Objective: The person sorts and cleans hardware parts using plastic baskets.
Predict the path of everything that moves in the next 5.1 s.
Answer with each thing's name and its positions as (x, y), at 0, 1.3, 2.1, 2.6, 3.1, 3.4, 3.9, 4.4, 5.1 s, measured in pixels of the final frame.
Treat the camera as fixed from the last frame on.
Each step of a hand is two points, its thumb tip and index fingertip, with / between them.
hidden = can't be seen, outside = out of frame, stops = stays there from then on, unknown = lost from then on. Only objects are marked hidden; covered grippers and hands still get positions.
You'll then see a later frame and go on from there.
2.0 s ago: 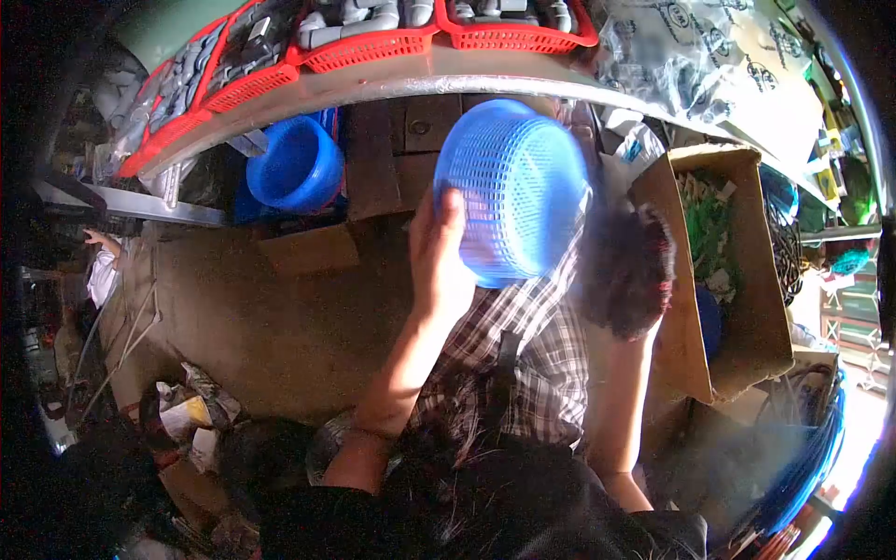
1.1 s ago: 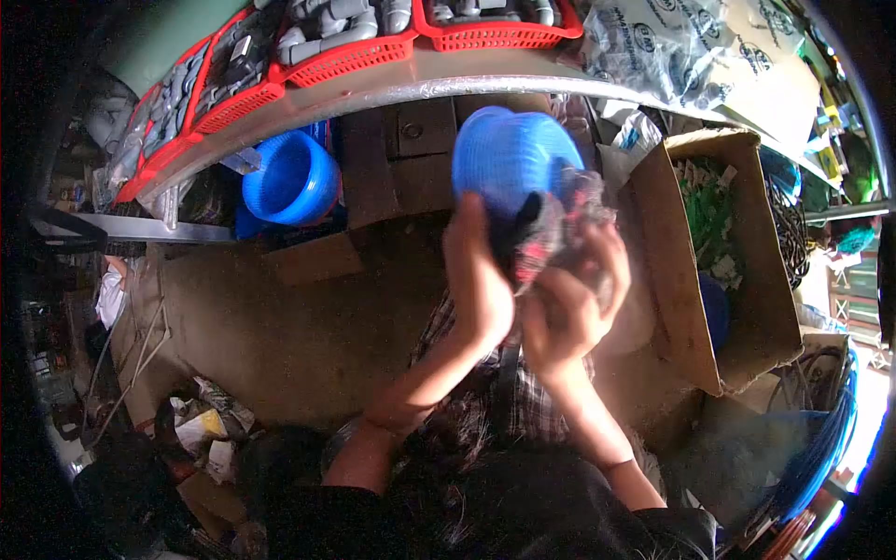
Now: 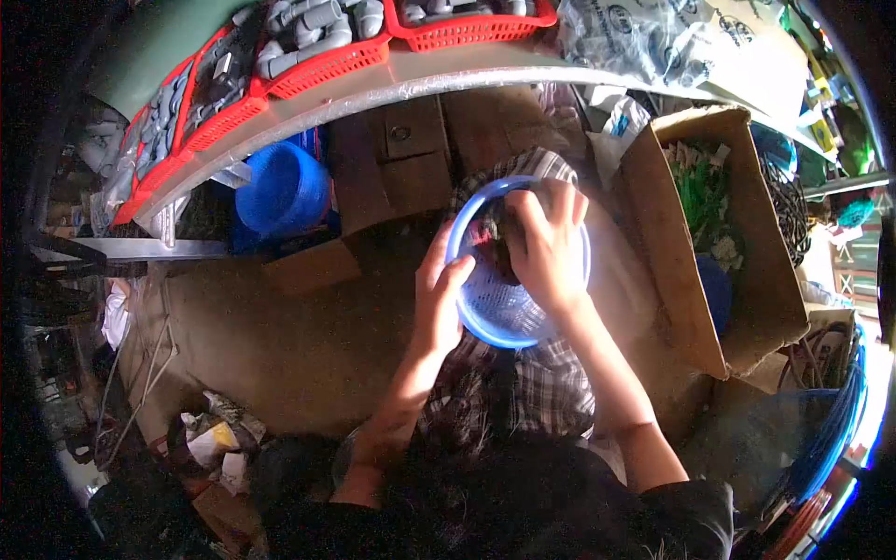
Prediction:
dark patterned cleaning rag: (494, 241) (443, 259) (738, 332) hidden hidden hidden (681, 312) (504, 268) (524, 295)
round blue mesh basket: (518, 263) (447, 199) (272, 190) (283, 183) stops
round blue mesh basket: (714, 294) (714, 294) (714, 294) (714, 294) (728, 299) (734, 300) (710, 210) (474, 161) (495, 178)
left hand: (464, 257)/(464, 218) (392, 229)/(392, 201) (244, 212)/(221, 221) (295, 215)/(258, 217) (314, 219)/(277, 217) (318, 216)/(289, 209) (470, 183)/(509, 140) (362, 225)/(446, 169) (426, 261)/(467, 226)
right hand: (521, 227)/(516, 196) (454, 278)/(464, 253) (741, 303)/(749, 292) (704, 304)/(706, 305) (688, 310)/(689, 305) (698, 311)/(703, 300) (705, 253)/(683, 259) (494, 310)/(520, 266) (511, 307)/(526, 267)

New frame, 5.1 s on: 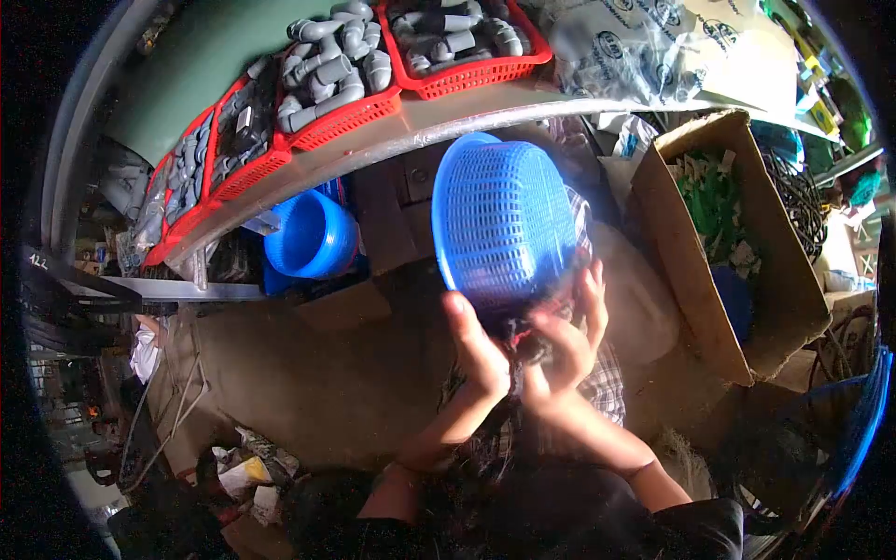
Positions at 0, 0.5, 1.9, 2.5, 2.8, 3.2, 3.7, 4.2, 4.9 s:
dark patterned cleaning rag: (539, 325) (530, 286) (502, 283) (492, 312) (561, 194) (503, 287) (499, 297) (733, 296) hidden
round blue mesh basket: (504, 224) (516, 256) (526, 287) (546, 288) (521, 285) (528, 278) (538, 262) (304, 244) (298, 232)
left hand: (450, 301)/(486, 266) (532, 346)/(525, 322) (479, 310)/(469, 276) (465, 306)/(498, 287) (481, 316)/(475, 282) (476, 317)/(471, 286) (461, 309)/(476, 285) (272, 284)/(278, 275) (331, 249)/(312, 227)
right hand: (528, 337)/(538, 300) (548, 315)/(533, 271) (507, 266)/(507, 259) (500, 333)/(493, 294) (546, 224)/(561, 187) (499, 306)/(496, 274) (517, 300)/(513, 275) (755, 300)/(767, 280) (704, 318)/(707, 310)

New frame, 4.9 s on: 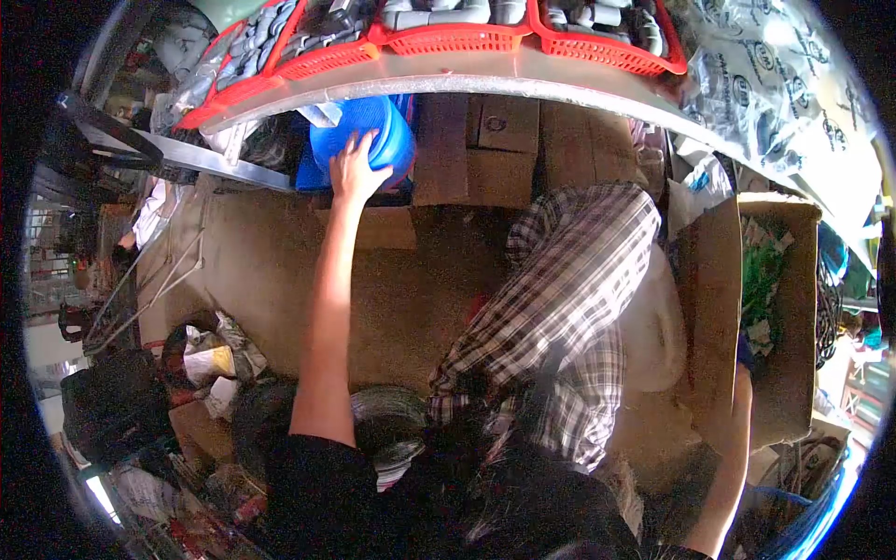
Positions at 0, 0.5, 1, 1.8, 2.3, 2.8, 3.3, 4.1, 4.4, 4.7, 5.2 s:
dark patterned cleaning rag: hidden hidden hidden hidden hidden (691, 336) (630, 314) (662, 377) (732, 301) (681, 379) (633, 285)
round blue mesh basket: (743, 353) (743, 353) (782, 364) (783, 380) (796, 385) (688, 239) (625, 223) (696, 274) (633, 375) (614, 308) (603, 359)
left hand: (387, 163)/(375, 134) (393, 168)/(381, 135) (394, 168)/(388, 140) (391, 184)/(390, 162) (391, 184)/(393, 169) (638, 232)/(641, 198) (615, 350)/(625, 264) (664, 335)/(660, 311) (611, 414)/(613, 384) (567, 220)/(558, 215) (585, 344)/(581, 282)
right hand: (721, 377)/(725, 370) (727, 383)/(731, 385) (740, 382)/(751, 384) (734, 392)/(739, 393) (753, 392)/(758, 391) (730, 312)/(722, 293) (569, 349)/(630, 284) (583, 369)/(605, 327) (632, 352)/(653, 321) (655, 347)/(687, 319) (633, 294)/(671, 266)

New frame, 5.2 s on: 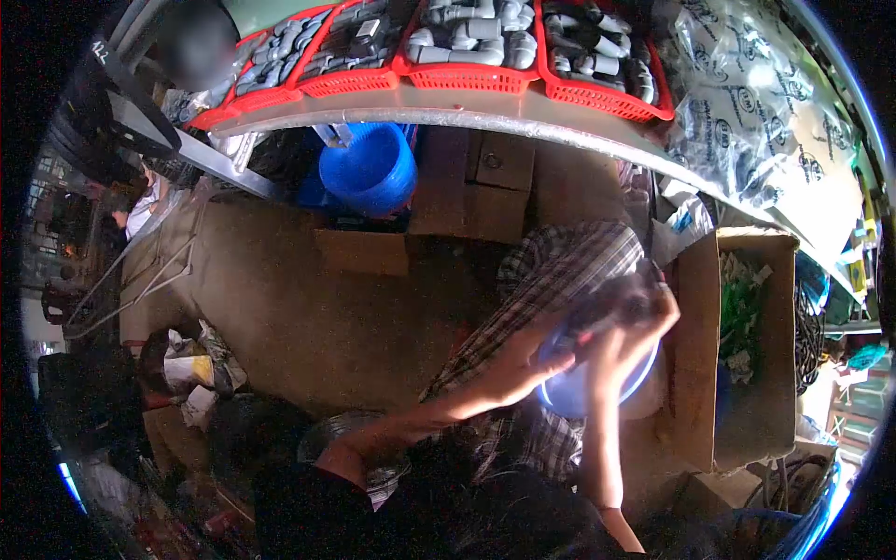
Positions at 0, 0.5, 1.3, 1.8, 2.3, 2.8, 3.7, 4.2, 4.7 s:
dark patterned cleaning rag: (619, 305) (597, 312) (652, 422) (662, 415) (671, 407) (657, 399) stops
round blue mesh basket: (595, 361) (603, 338) (355, 155) (358, 153) (360, 162) stops
left hand: (574, 358)/(571, 304) (568, 339)/(566, 293) (321, 163)/(319, 166) (340, 169)/(322, 169) (333, 172)/(319, 160) (340, 176)/(326, 160) (336, 163)/(321, 166) (354, 178)/(374, 169) (351, 186)/(367, 173)
right hand: (618, 314)/(652, 288) (586, 323)/(608, 292) (689, 432)/(674, 409) (698, 424)/(684, 403) (710, 410)/(699, 389) (695, 402)/(683, 381) (701, 408)/(690, 387) (696, 397)/(683, 376) (697, 404)/(683, 383)

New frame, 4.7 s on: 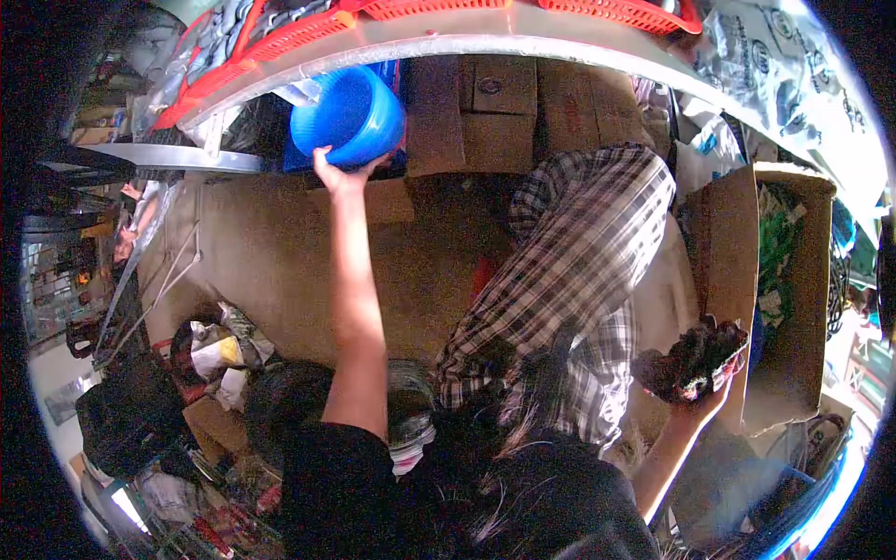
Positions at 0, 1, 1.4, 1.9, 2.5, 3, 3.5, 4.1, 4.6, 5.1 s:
dark patterned cleaning rag: (693, 361) (678, 353) (682, 367) (677, 355) (678, 355) (675, 350) (682, 352) (667, 337) (687, 355) (760, 400)
round blue mesh basket: (337, 115) (286, 128) (278, 130) (280, 131) (266, 133) (269, 136) (268, 135) (262, 132) stops
stack of nested blue baskets with a red bottom one: (360, 123) (315, 133) (306, 136) (308, 138) (294, 140) (294, 142) (296, 140) (289, 137) (286, 138) (282, 139)
left hand: (327, 144)/(346, 124) (279, 146)/(266, 153) (254, 150)/(255, 158) (271, 153)/(279, 149) (258, 142)/(232, 149) (297, 103)/(273, 91) (303, 120)/(292, 116) (290, 159)/(276, 142) (289, 154)/(275, 129) (362, 160)/(339, 141)
right hand: (732, 367)/(719, 340) (715, 354)/(700, 327) (715, 370)/(702, 345) (706, 361)/(689, 335) (710, 360)/(698, 334) (712, 351)/(698, 326) (715, 358)/(707, 330) (703, 333)/(687, 309) (725, 355)/(715, 331) (780, 416)/(780, 393)

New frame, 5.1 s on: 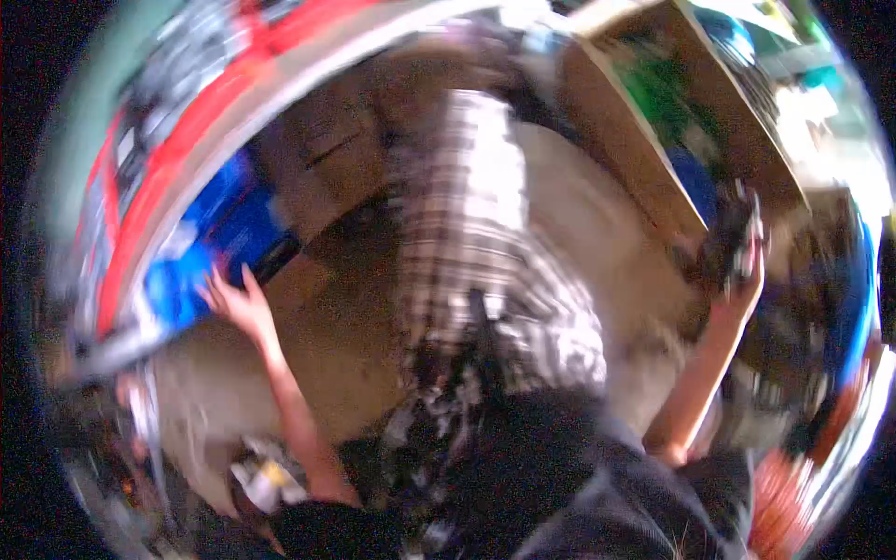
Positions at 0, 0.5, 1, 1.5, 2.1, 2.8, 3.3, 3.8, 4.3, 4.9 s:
dark patterned cleaning rag: (728, 238) (713, 241) (694, 244) (670, 248) (534, 191) (649, 145) (590, 273) (470, 206) (373, 279) (599, 219)
round blue mesh basket: (692, 185) (692, 188) (697, 186) (617, 99) (474, 155) (546, 274) (461, 243) (457, 238) (423, 246) (255, 230)
left hand: (242, 265)/(217, 263) (486, 219)/(445, 167) (501, 202)/(456, 156) (542, 103)/(550, 78) (554, 247)/(535, 197) (573, 329)/(559, 306) (410, 317)/(398, 264) (448, 256)/(405, 202) (348, 290)/(353, 255) (253, 252)/(249, 252)
right hand: (760, 240)/(746, 217) (677, 215)/(678, 208) (692, 209)/(690, 203) (685, 196)/(670, 180) (539, 178)/(542, 97) (669, 168)/(661, 133) (550, 291)/(548, 261) (458, 254)/(462, 200) (384, 310)/(382, 297) (629, 210)/(616, 186)

